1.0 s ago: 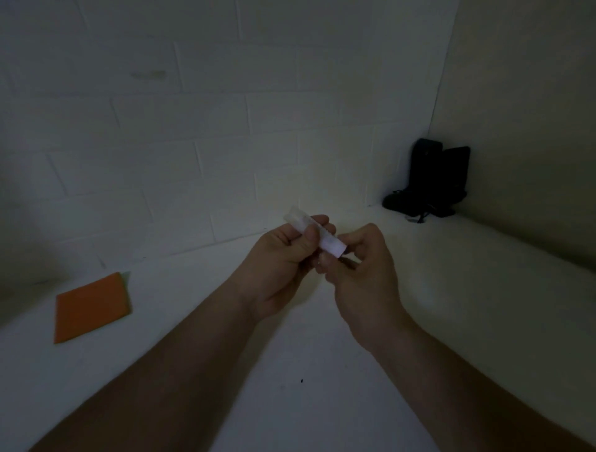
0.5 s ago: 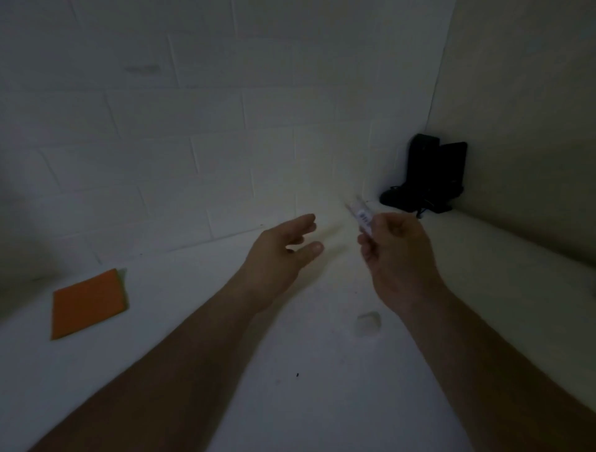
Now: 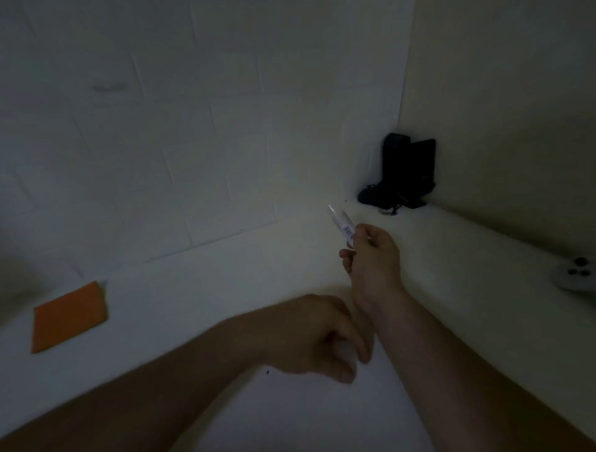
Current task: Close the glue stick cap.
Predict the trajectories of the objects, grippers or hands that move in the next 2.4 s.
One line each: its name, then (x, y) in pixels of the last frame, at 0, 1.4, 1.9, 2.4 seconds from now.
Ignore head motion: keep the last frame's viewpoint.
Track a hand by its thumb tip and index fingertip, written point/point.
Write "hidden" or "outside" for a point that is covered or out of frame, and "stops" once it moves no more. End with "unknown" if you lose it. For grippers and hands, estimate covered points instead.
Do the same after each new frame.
white glue stick tube: (348, 231) (294, 244) (287, 249) (292, 255)
translucent glue stick cap: (345, 350) (268, 233) (262, 229) (298, 232)
left hand: (351, 371)/(368, 349) (262, 237)/(266, 223) (262, 233)/(259, 213) (291, 254)/(292, 245)
right hand: (360, 229)/(355, 227) (294, 253)/(301, 238) (288, 254)/(294, 243) (285, 258)/(286, 252)

